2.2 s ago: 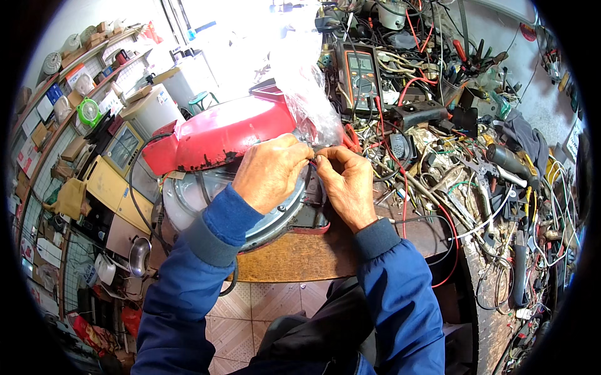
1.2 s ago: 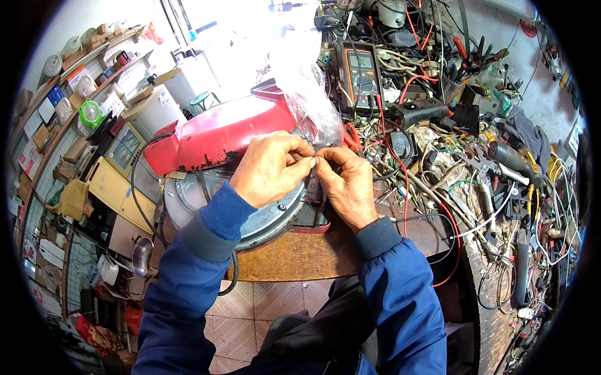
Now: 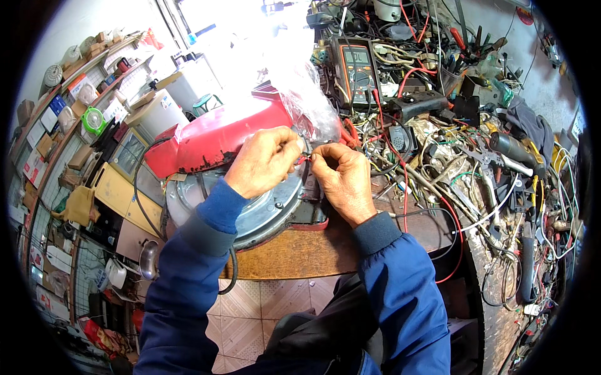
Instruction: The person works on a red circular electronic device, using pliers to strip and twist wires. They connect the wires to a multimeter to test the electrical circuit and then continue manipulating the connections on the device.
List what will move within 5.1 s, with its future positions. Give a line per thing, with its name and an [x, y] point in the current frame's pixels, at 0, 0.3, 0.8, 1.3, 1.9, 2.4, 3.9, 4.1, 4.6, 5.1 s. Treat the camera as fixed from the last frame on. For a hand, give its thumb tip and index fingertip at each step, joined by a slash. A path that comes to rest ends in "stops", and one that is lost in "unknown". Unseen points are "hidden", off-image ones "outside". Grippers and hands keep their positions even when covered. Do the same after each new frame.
thin red and black appliance wires: [308, 157] [310, 158] [311, 157] [311, 158] [320, 158] [321, 155] [311, 159] [311, 159] [315, 159] [308, 162]
left hand: [303, 148]/[300, 152] [307, 158]/[303, 154] [302, 159]/[304, 156] [306, 158]/[309, 158] [313, 156]/[311, 151] [313, 154]/[312, 151] [310, 149]/[298, 173] [309, 156]/[299, 173] [307, 166]/[294, 163] [304, 161]/[300, 171]
right hand: [315, 158]/[314, 159] [315, 158]/[316, 158] [318, 158]/[317, 152] [323, 164]/[317, 155] [328, 167]/[328, 154] [326, 155]/[324, 160] [315, 162]/[314, 159] stops

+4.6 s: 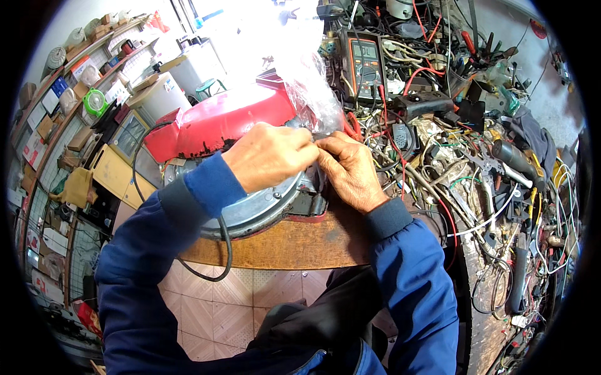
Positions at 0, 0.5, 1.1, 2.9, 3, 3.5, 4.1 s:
left hand: [308, 158]/[295, 155] [305, 152]/[300, 162] [303, 154]/[304, 150] [308, 151]/[299, 160] [307, 146]/[300, 163] [301, 161]/[302, 152] [305, 148]/[307, 144]

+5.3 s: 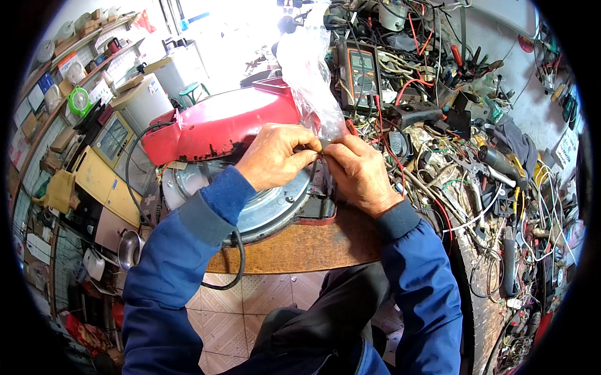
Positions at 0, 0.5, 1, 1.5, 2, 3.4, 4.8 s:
right hand: [329, 158]/[328, 153] [321, 162]/[330, 152] [319, 163]/[325, 154] [319, 162]/[318, 159] stops

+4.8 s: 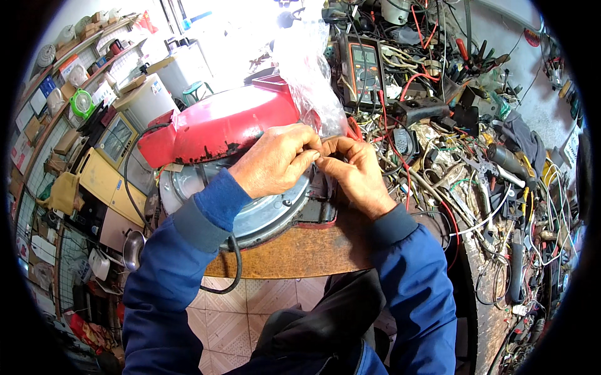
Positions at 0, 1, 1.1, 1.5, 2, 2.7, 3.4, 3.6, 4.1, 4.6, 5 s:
left hand: [313, 154]/[315, 148] [310, 151]/[309, 158] [311, 155]/[308, 159] [310, 166]/[305, 165] [307, 167]/[304, 157] [307, 162]/[303, 155] [309, 160]/[304, 160] [311, 167]/[304, 165] [309, 159]/[303, 166] [314, 160]/[311, 156] [313, 159]/[313, 157]
right hand: [319, 162]/[316, 157] [316, 164]/[316, 161] [318, 164]/[318, 161] [319, 165]/[319, 162] [320, 163]/[320, 162] [320, 162]/[322, 159] [320, 163]/[321, 159] [320, 162]/[321, 161] [318, 163]/[322, 161] [323, 164]/[322, 161] [328, 158]/[325, 147]

